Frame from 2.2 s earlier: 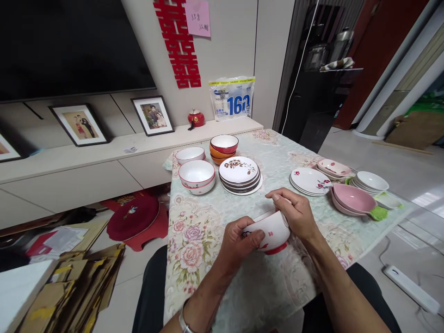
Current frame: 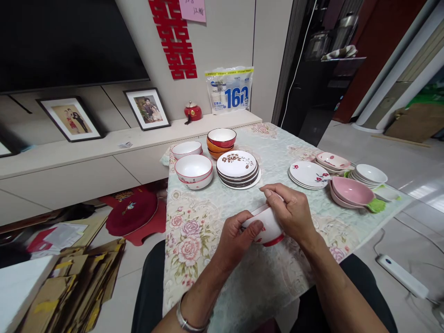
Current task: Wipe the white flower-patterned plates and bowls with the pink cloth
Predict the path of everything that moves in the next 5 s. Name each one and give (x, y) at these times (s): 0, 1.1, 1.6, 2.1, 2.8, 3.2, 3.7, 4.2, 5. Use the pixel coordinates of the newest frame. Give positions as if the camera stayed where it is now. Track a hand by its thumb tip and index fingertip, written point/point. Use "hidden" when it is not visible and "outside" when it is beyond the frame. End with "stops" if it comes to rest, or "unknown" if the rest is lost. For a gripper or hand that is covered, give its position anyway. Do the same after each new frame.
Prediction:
white flower-patterned bowl with red rim: (267, 225) (263, 222) (257, 216) (260, 216) (269, 225) (266, 220) (261, 214) (267, 223) (255, 220)
left hand: (263, 221)/(256, 234) (258, 217)/(252, 230) (250, 211)/(250, 222) (252, 213)/(248, 227) (253, 217)/(249, 228) (254, 218)/(251, 227) (245, 208)/(241, 216) (256, 218)/(252, 227) (252, 212)/(250, 217)
right hand: (268, 192)/(260, 193) (268, 187)/(261, 191) (266, 186)/(256, 186) (266, 188)/(258, 189) (273, 186)/(269, 191) (247, 208)/(246, 213) (272, 182)/(267, 188) (269, 188)/(263, 192) (259, 196)/(253, 193)

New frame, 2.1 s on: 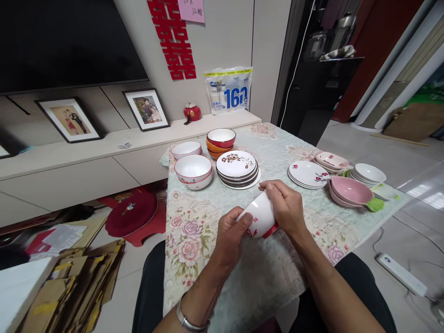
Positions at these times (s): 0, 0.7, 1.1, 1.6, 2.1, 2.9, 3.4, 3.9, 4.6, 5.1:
white flower-patterned bowl with red rim: (259, 216) (269, 224) (265, 219) (261, 214) (266, 222) (254, 220) (265, 214) (261, 221) (254, 211) (251, 202)
pink cloth: hidden hidden (299, 218) hidden hidden hidden hidden hidden (284, 230) (283, 223)
left hand: (251, 213)/(248, 226) (252, 216)/(248, 227) (254, 218)/(251, 226) (244, 208)/(240, 216) (255, 218)/(251, 226) (251, 212)/(250, 216) (248, 212)/(246, 215) (247, 214)/(243, 223) (231, 198)/(236, 196) (238, 199)/(245, 197)
right hand: (265, 187)/(257, 189) (272, 186)/(268, 191) (246, 207)/(245, 212) (271, 182)/(266, 187) (268, 187)/(262, 191) (258, 195)/(252, 193) (275, 181)/(268, 185) (268, 194)/(261, 193) (273, 195)/(272, 198) (247, 214)/(251, 214)

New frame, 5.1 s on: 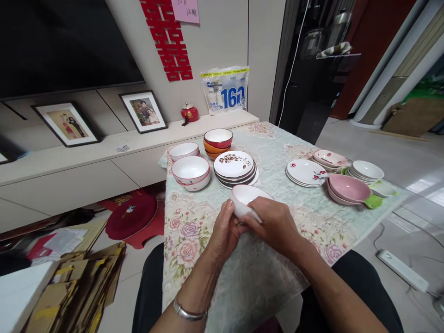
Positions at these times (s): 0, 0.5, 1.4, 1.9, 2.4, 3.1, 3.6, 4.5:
white flower-patterned bowl with red rim: (248, 202) (252, 211) (249, 203) (244, 203) stops
pink cloth: (280, 223) (278, 216) (247, 220) hidden hidden (242, 224) (250, 245) (253, 261)
left hand: (235, 200)/(243, 197) (246, 213)/(244, 194) (240, 206)/(234, 191) unknown
right hand: (245, 214)/(249, 215) (273, 188)/(263, 187) (241, 226)/(234, 219) (243, 229)/(233, 226) (244, 230)/(236, 231) (237, 226)/(229, 220) (240, 223)/(233, 222) (243, 227)/(234, 227)

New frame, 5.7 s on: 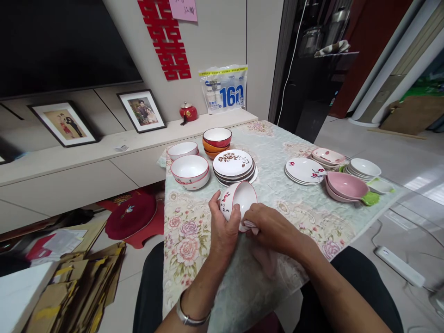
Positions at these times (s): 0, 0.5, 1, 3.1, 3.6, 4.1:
white flower-patterned bowl with red rim: (239, 203) (240, 205) (241, 207) (298, 143) (301, 143) (303, 141)
pink cloth: (264, 254) (278, 247) (282, 250) hidden hidden (263, 221)
right hand: (251, 228)/(248, 227) (253, 203)/(256, 216) (257, 201)/(252, 201) (309, 144)/(309, 145) (308, 138)/(315, 137) (261, 210)/(249, 209)

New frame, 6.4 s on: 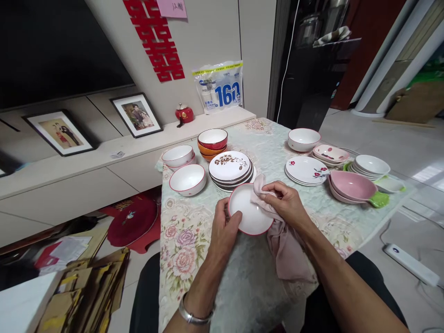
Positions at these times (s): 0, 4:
pink cloth: (286, 242) (273, 282)
right hand: (261, 195)/(261, 192) (237, 237)/(223, 232)

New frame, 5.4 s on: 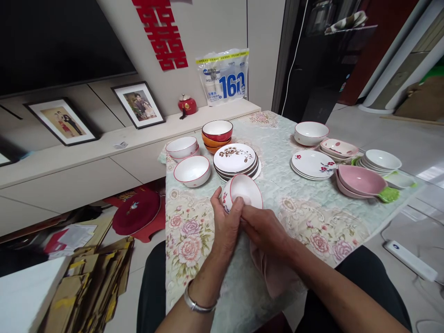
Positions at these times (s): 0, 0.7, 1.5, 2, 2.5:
white flower-patterned bowl with red rim: (243, 194) (244, 195) (244, 195) (240, 201) (238, 202)
pink cloth: (273, 270) (276, 269) (274, 267) (272, 259) (279, 237)
left hand: (235, 196)/(221, 187) (229, 193)/(219, 187) (235, 195)/(219, 187) (227, 192)/(219, 187) (222, 190)/(224, 188)
right hand: (242, 222)/(233, 220) (244, 226)/(233, 224) (245, 222)/(237, 223) (255, 216)/(243, 216) (269, 197)/(265, 199)

